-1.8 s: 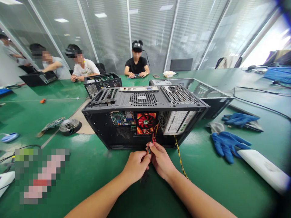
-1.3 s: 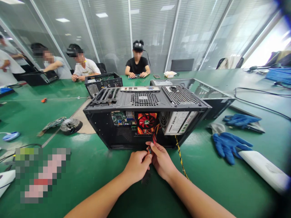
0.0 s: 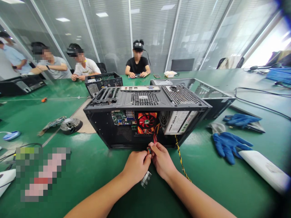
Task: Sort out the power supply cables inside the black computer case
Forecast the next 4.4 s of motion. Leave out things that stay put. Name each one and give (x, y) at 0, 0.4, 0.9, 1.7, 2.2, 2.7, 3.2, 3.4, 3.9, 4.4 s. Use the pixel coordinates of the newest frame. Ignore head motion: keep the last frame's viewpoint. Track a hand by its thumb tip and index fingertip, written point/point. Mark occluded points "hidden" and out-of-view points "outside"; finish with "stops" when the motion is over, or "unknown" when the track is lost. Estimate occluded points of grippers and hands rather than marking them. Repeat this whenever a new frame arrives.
left hand: (149, 155)/(149, 163) (152, 155)/(150, 164) (150, 149)/(155, 155) (149, 152)/(154, 157) (153, 150)/(155, 157) (152, 150)/(155, 158) (151, 150)/(153, 157) (152, 149)/(152, 157) (152, 148)/(152, 157) (153, 150)/(153, 160)
right hand: (151, 143)/(152, 148) (152, 142)/(150, 145) (153, 142)/(149, 144) (153, 141)/(149, 143) (153, 141)/(148, 142) (152, 141)/(150, 144) (153, 141)/(151, 145) (152, 142)/(148, 145) stops

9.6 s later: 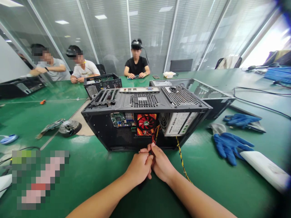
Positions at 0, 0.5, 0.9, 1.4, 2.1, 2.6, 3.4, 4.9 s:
left hand: (153, 156)/(152, 165) (153, 156)/(153, 165) (151, 157)/(150, 159) (151, 157)/(150, 159) (151, 157)/(150, 160) (150, 157)/(148, 156) (150, 157)/(148, 158) (151, 157)/(151, 163)

